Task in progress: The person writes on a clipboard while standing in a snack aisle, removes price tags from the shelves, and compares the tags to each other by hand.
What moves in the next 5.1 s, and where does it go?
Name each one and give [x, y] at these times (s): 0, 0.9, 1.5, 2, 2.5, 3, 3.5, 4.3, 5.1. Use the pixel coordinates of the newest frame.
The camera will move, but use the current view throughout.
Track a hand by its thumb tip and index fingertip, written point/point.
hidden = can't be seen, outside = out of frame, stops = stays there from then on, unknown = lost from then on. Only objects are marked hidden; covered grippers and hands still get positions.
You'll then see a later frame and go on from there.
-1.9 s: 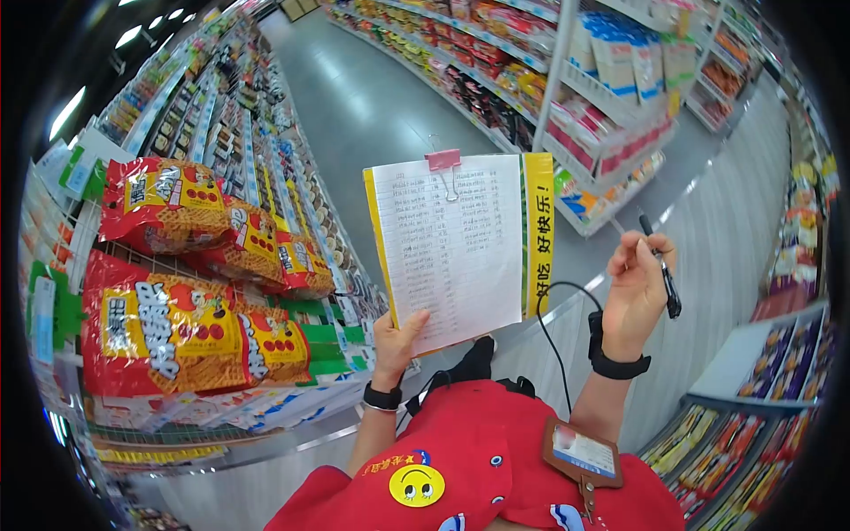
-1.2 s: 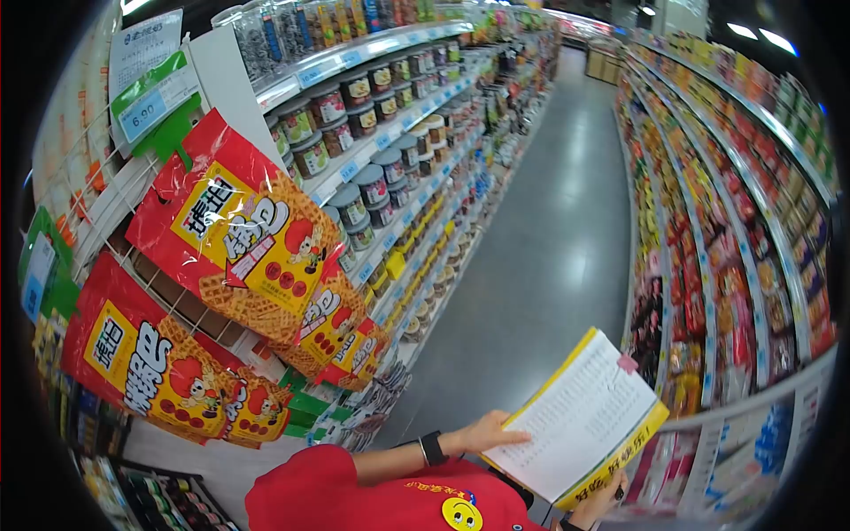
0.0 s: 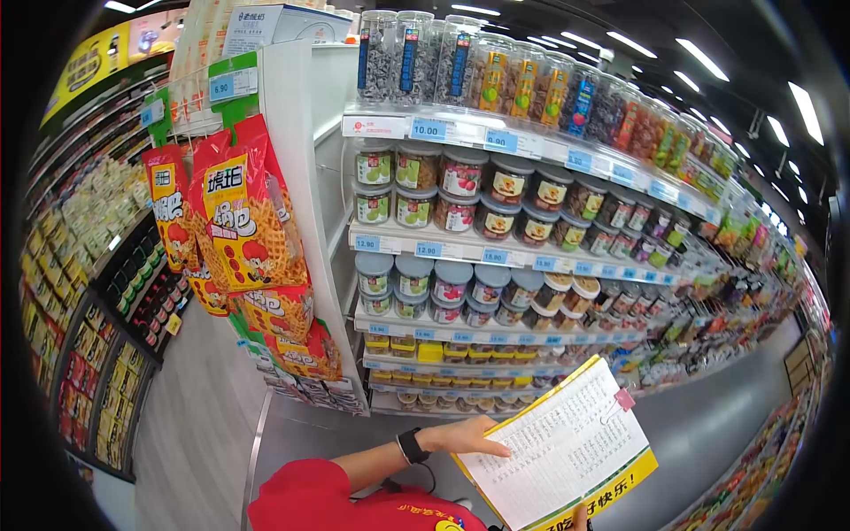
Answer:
yellow clipboard with paper and pink clip: [560, 449] [579, 333] [541, 346] [540, 347] [549, 353] [547, 356] [552, 357] [542, 357] [537, 364]
black pen: hidden [635, 383] [604, 390] [605, 384] [616, 385] [619, 386] [622, 391] [618, 383] [616, 395]
blue and white 10.00 price tag: [376, 127] [376, 127] [376, 127] [376, 127] [376, 120] [377, 119] [383, 105] [402, 172] [442, 247]
left hand: [506, 455]/[514, 444] [557, 351]/[551, 345] [468, 264]/[473, 259] [372, 111]/[387, 96] [384, 86]/[383, 89] [382, 108]/[384, 102] [383, 96]/[388, 92] [408, 172]/[402, 156] [444, 258]/[444, 236]
right hand: [583, 506]/[580, 496] [617, 363]/[601, 361] [586, 358]/[572, 355] [595, 360]/[574, 350] [605, 363]/[583, 355] [605, 364]/[586, 357] [608, 370]/[592, 364] [599, 362]/[587, 355] [597, 373]/[585, 366]

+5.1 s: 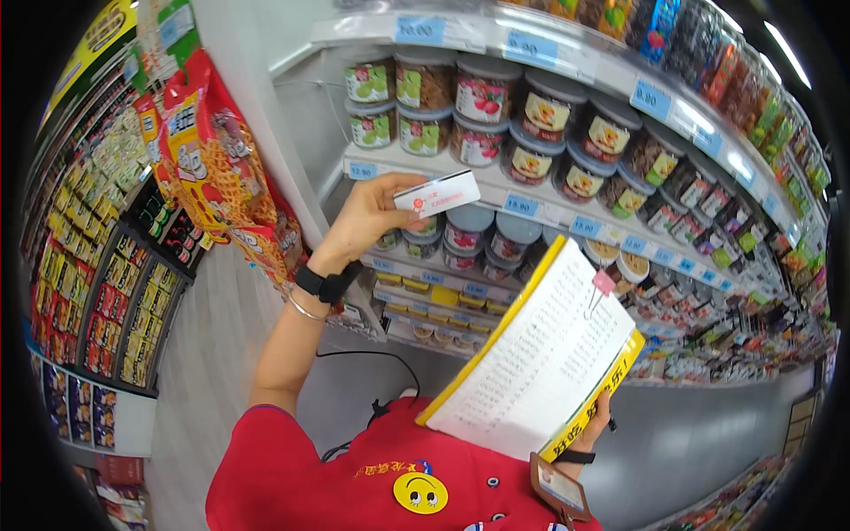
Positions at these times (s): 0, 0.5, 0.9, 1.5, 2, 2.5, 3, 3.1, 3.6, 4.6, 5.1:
yellow clipboard with paper and pink clip: [538, 356] [515, 358] [521, 359] [560, 332] [569, 321] [582, 297] [595, 279] stops
black pen: [612, 425] [599, 419] [604, 404] [631, 422] [630, 416] [647, 380] [631, 386] [627, 388] [606, 395] [564, 367] [582, 369]
blue and white 10.00 price tag: [437, 195] [446, 315] hidden hidden hidden hidden [468, 319] [475, 318] [524, 343] [526, 357] [502, 341]
left hand: [420, 218]/[428, 186] [427, 327]/[431, 315] [446, 353]/[454, 362] [498, 335]/[504, 334] [524, 331]/[527, 329] [539, 298]/[543, 304] [478, 328]/[477, 316] [484, 329]/[481, 311] [525, 349]/[526, 328] [524, 373]/[532, 344] [509, 349]/[521, 345]
right hand: [602, 390]/[593, 375] [584, 388]/[580, 376] [586, 380]/[582, 373] [628, 396]/[620, 379] [624, 392]/[622, 375] [642, 349]/[640, 337] [661, 329]/[647, 317] [667, 335]/[648, 321] [604, 373]/[588, 371] [534, 356]/[547, 341] [559, 358]/[554, 357]

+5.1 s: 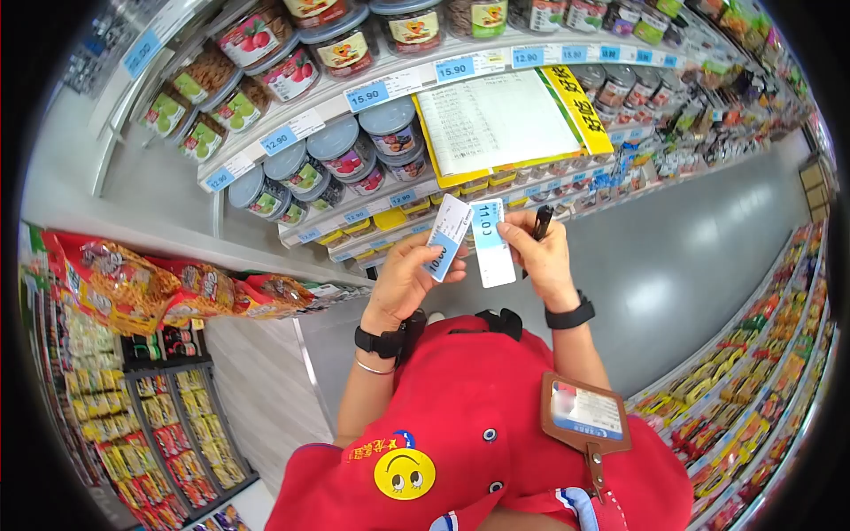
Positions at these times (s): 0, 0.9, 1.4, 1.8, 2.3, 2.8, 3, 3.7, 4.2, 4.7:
black pen: [541, 226] [560, 240] [558, 245] [570, 239] [535, 246] [533, 239] [534, 238] [552, 234] stops
blue and white 10.00 price tag: [448, 238] [476, 238] [436, 250] [435, 253] [456, 269] [424, 261] [425, 262] [456, 264] stops
blue and white 11.00 price tag: [493, 243] [500, 259] [492, 247] [507, 230] [472, 227] [461, 232] [464, 228] [482, 205] stops
blue and white 10.00 price tag: hidden hidden hidden hidden hidden [465, 256] [467, 249] [491, 227] [489, 233] [484, 240]
left hand: [440, 250]/[455, 236] [468, 253]/[470, 258] [443, 267]/[437, 240] [428, 268]/[423, 259] [449, 279]/[442, 275] [430, 268]/[435, 250] [427, 265]/[434, 252] [420, 266]/[429, 263] stops
right hand: [504, 228]/[499, 228] [533, 250]/[527, 251] [525, 256]/[525, 257] [536, 243]/[534, 234] [505, 247]/[501, 245] [496, 241]/[498, 249] [500, 236]/[498, 246] [524, 220]/[522, 230] [523, 227]/[522, 234] [519, 233]/[516, 234]

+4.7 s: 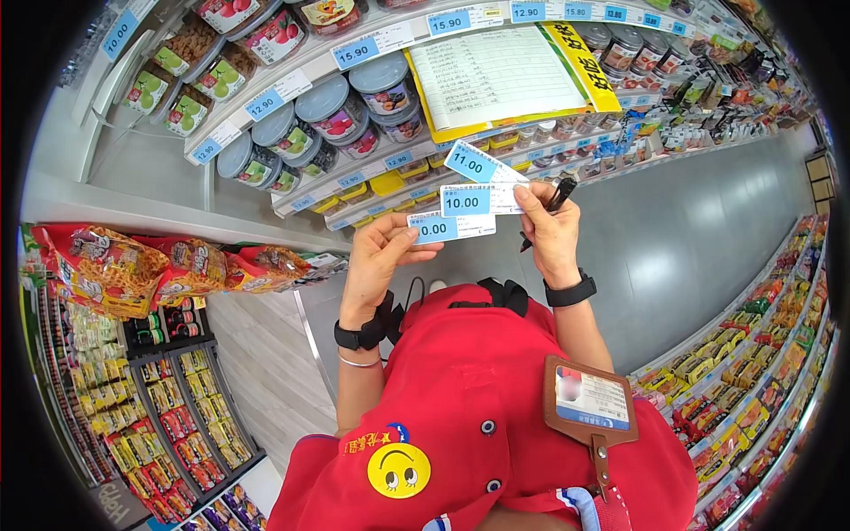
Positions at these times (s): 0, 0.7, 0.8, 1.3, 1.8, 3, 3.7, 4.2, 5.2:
black pen: [556, 199] [545, 205] [543, 204] [539, 210] [573, 203] [549, 207] [532, 198] [498, 191] [443, 198]
blue and white 10.00 price tag: [452, 227] [416, 223] [413, 221] [419, 208] hidden [437, 226] [394, 203] [370, 202] [320, 145]
blue and white 11.00 price tag: [485, 167] [472, 170] [469, 170] [465, 196] [492, 176] [470, 197] [444, 206] [414, 203] [314, 124]
blue and white 10.00 price tag: [483, 199] [468, 214] [467, 217] [466, 244] [495, 229] [485, 236] [463, 246] [443, 243] [384, 235]
left hand: [413, 228]/[421, 225] [407, 223]/[416, 220] [403, 221]/[412, 219] [381, 213]/[391, 208] unknown
right hand: [521, 192]/[517, 193] [507, 200]/[503, 200] [505, 203]/[502, 203] [500, 219]/[499, 220] [534, 205]/[532, 204] [513, 215]/[515, 216] [494, 217]/[496, 217] [464, 209]/[465, 208] [412, 212]/[411, 213]

